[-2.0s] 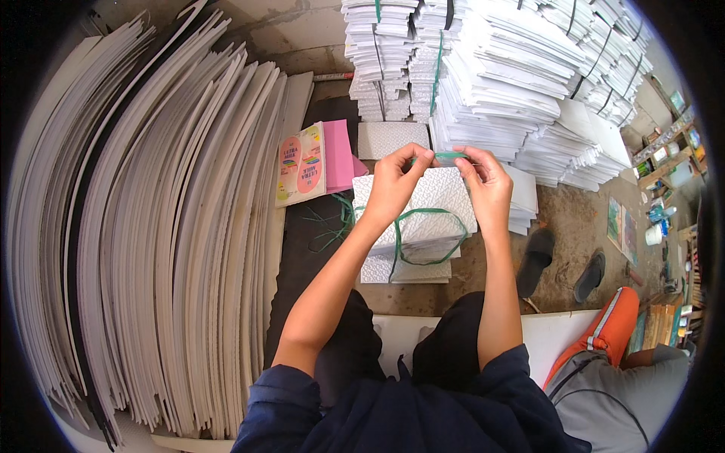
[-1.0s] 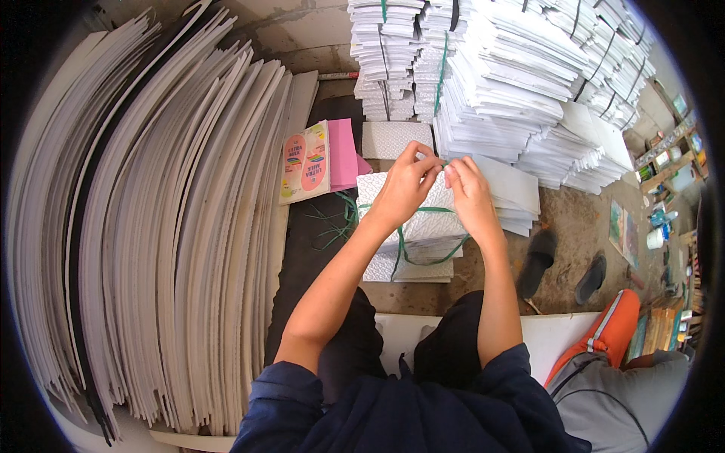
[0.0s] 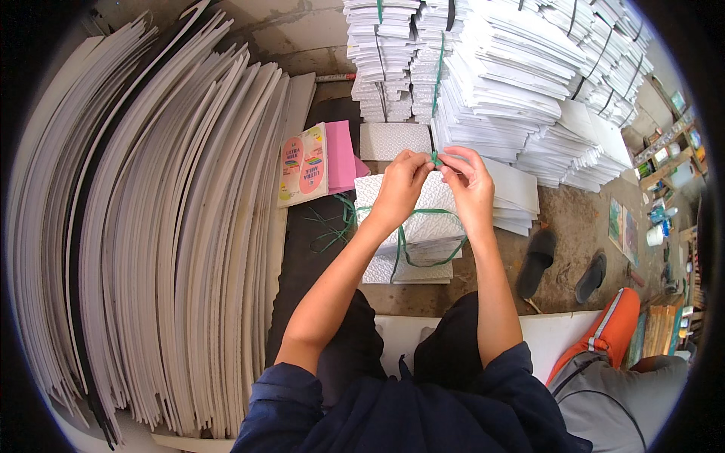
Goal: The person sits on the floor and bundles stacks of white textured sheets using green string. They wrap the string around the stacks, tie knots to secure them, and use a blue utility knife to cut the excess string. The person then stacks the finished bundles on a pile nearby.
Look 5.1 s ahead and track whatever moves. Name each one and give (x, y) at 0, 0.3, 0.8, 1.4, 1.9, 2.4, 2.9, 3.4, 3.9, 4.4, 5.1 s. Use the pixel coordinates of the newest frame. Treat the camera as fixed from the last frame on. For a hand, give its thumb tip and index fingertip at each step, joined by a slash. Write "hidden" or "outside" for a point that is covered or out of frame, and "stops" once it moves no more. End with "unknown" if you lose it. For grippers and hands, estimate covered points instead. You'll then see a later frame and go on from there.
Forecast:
long green string: (428, 211) (417, 207) (405, 212) (432, 211) (419, 212) (428, 209) (418, 211) stops
left hand: (431, 167)/(429, 163) (434, 168)/(430, 169) (430, 181)/(429, 182) (440, 178)/(436, 167) (442, 177)/(439, 171) (442, 176)/(439, 175) (436, 171)/(435, 170) (437, 170)/(437, 167) (438, 174)/(439, 170) (432, 167)/(434, 165) (434, 165)/(429, 165)
right hand: (443, 167)/(447, 151) (444, 169)/(450, 153) (439, 179)/(449, 152) (451, 170)/(462, 151) (454, 170)/(463, 162) (451, 171)/(461, 163) (446, 169)/(458, 165) (448, 171)/(461, 164) (450, 168)/(462, 162) (447, 165)/(460, 157) (448, 161)/(446, 174)

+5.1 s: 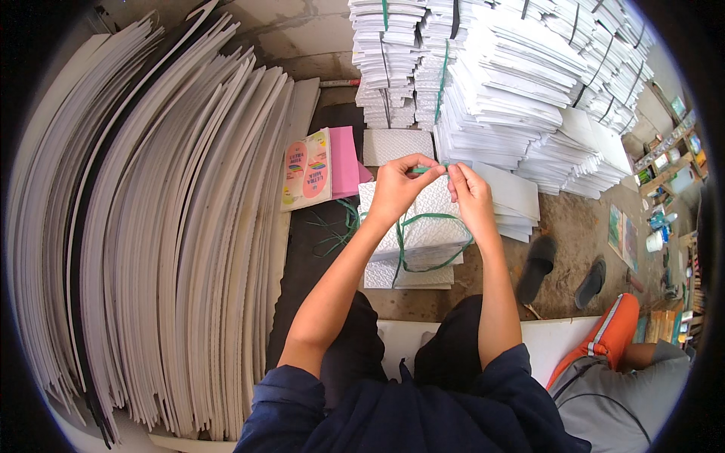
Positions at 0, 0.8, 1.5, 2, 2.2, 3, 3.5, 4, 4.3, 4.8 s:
long green string: (417, 216) (417, 215) (423, 213) (424, 215) (427, 215) (408, 235) (443, 218) (459, 217) (444, 209) (468, 212)
left hand: (437, 171)/(432, 171) (443, 166)/(437, 175) (445, 165)/(442, 177) (447, 165)/(445, 176) (453, 167)/(451, 178) (443, 183)/(450, 188) (460, 198)/(455, 179) (462, 209)/(461, 206) (449, 184)/(447, 183) (464, 217)/(462, 211)
right hand: (451, 168)/(449, 181) (459, 164)/(457, 194) (467, 162)/(464, 181) (467, 163)/(472, 188) (473, 160)/(475, 187) (450, 185)/(445, 174) (473, 185)/(478, 170) (484, 179)/(500, 162) (457, 193)/(472, 166) (486, 182)/(504, 166)

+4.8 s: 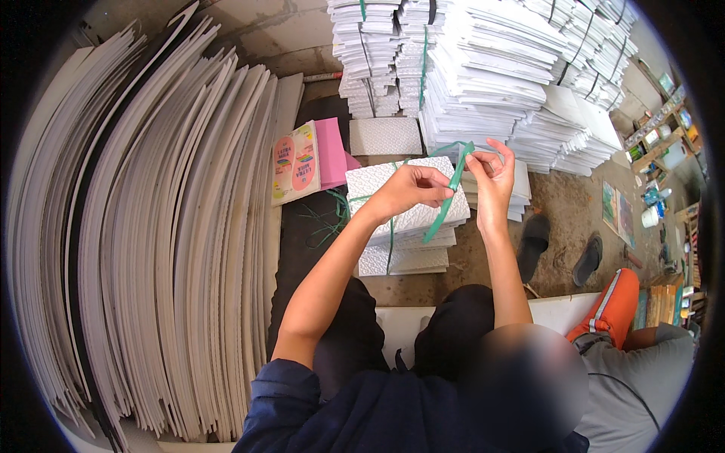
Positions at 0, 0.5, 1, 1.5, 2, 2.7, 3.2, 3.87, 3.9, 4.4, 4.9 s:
long green string: (453, 187) (425, 180) (434, 174) (436, 175) (438, 176) (398, 177) (400, 206) (425, 197) (428, 198) (432, 205) (396, 190)
left hand: (450, 193)/(448, 188) (429, 161)/(427, 153) (435, 171)/(424, 147) (435, 172)/(423, 148) (437, 169)/(411, 153) (298, 155)/(297, 159) (325, 206)/(322, 189) (424, 201)/(426, 204) (425, 203)/(428, 205) (428, 210)/(422, 210) (268, 183)/(268, 188)
right hand: (470, 158)/(487, 141) (434, 179)/(442, 154) (441, 174)/(456, 148) (443, 173)/(462, 146) (443, 174)/(465, 144) (549, 190)/(547, 192) (517, 229)/(528, 218) (446, 198)/(456, 186) (443, 196)/(456, 184) (437, 206)/(446, 190) (557, 222)/(559, 215)

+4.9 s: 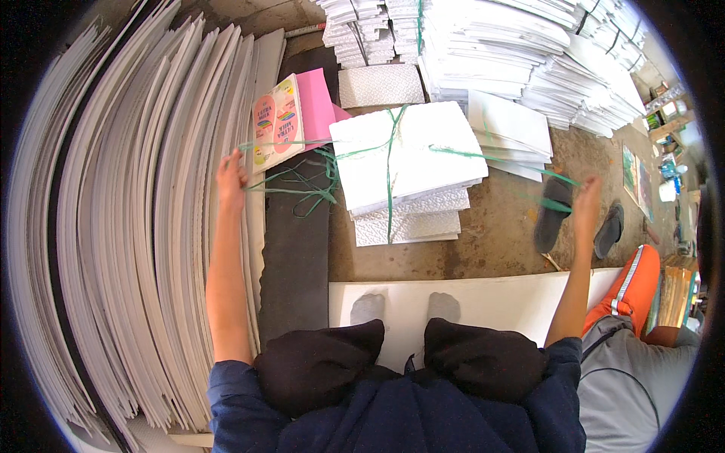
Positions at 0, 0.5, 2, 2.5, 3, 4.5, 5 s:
long green string: (391, 144) (391, 157) (381, 168) (485, 245) (415, 277) (389, 189) (389, 189)
stack of white textured sheets: (408, 165) (408, 165) (408, 165) (408, 165) (408, 165) (408, 171) (401, 117)
left hand: (237, 151)/(239, 156) (380, 164)/(374, 134) (351, 173)/(354, 152) (381, 191)/(376, 157) (256, 121)/(254, 119) (348, 188)/(368, 186) (342, 133)/(351, 132)
right hand: (586, 186)/(589, 178) (481, 172)/(488, 155) (388, 166)/(388, 149) (614, 236)/(613, 220) (508, 250)/(521, 236) (480, 180)/(475, 177) (461, 136)/(455, 138)

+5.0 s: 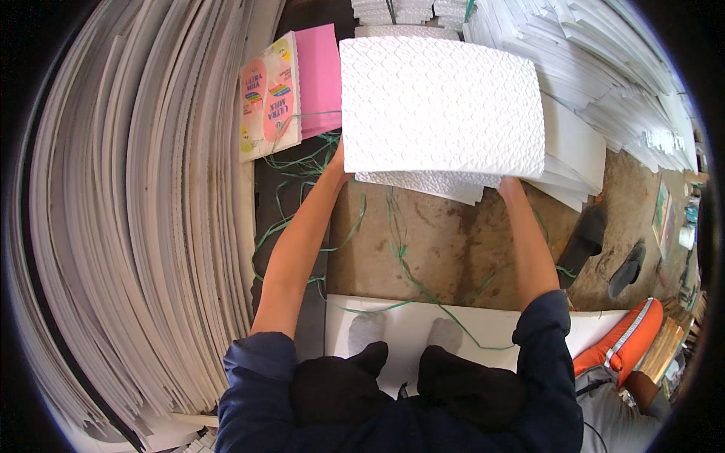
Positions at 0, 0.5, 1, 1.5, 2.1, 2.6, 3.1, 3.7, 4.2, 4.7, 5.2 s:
long green string: (413, 280) (413, 280) (407, 308) (406, 434) outside outside (210, 341) (197, 289) (183, 278) (189, 283) (186, 290)
left hand: (355, 119)/(367, 114) (378, 227)/(372, 209) (399, 247)/(396, 239) (388, 227)/(402, 226) (413, 376)/(393, 364) (358, 252)/(342, 255) (277, 244)/(271, 224) (244, 239)/(260, 246) (232, 277)/(247, 284) (240, 293)/(254, 302) (250, 286)/(265, 295)
right hand: (507, 140)/(497, 137) (505, 182)/(494, 178) (412, 260)/(411, 258) (480, 255)/(470, 279) (461, 335)/(462, 352) (422, 248)/(415, 255) (333, 205)/(339, 213) (342, 147)/(349, 133) (343, 135)/(363, 125) (337, 126)/(363, 121) (344, 133)/(361, 123)

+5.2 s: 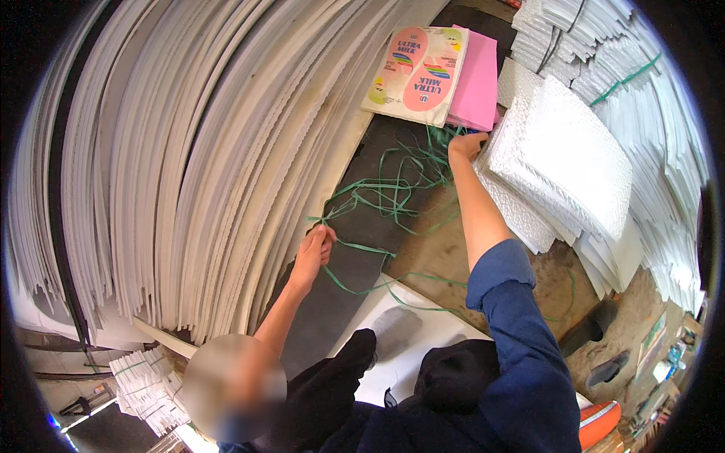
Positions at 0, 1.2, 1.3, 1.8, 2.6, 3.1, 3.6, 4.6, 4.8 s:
long green string: (362, 193) (451, 256) (448, 252) (425, 239) (420, 233) (419, 220) (417, 215) (363, 239) (358, 242)
blue utility knife: hidden (548, 276) (542, 265) (530, 266) (540, 266) (551, 273) (546, 305) hidden hidden
tangled clump of green string: (442, 142) (511, 303) (511, 303) (511, 303) (511, 303) (511, 303) (511, 303) (433, 115) (447, 37)
left hand: (323, 226)/(333, 242) (520, 212)/(511, 204) (515, 218)/(500, 207) (513, 239)/(492, 231) (514, 235)/(501, 246) (488, 253)/(472, 263) (479, 201)/(490, 214) (299, 255)/(321, 250) (302, 257)/(322, 257)
right hand: (462, 137)/(480, 138) (547, 283)/(561, 274) (540, 275)/(553, 258) (527, 278)/(533, 244) (527, 272)/(544, 256) (541, 274)/(547, 280) (481, 277)/(498, 245) (448, 94)/(449, 82) (464, 24)/(470, 12)

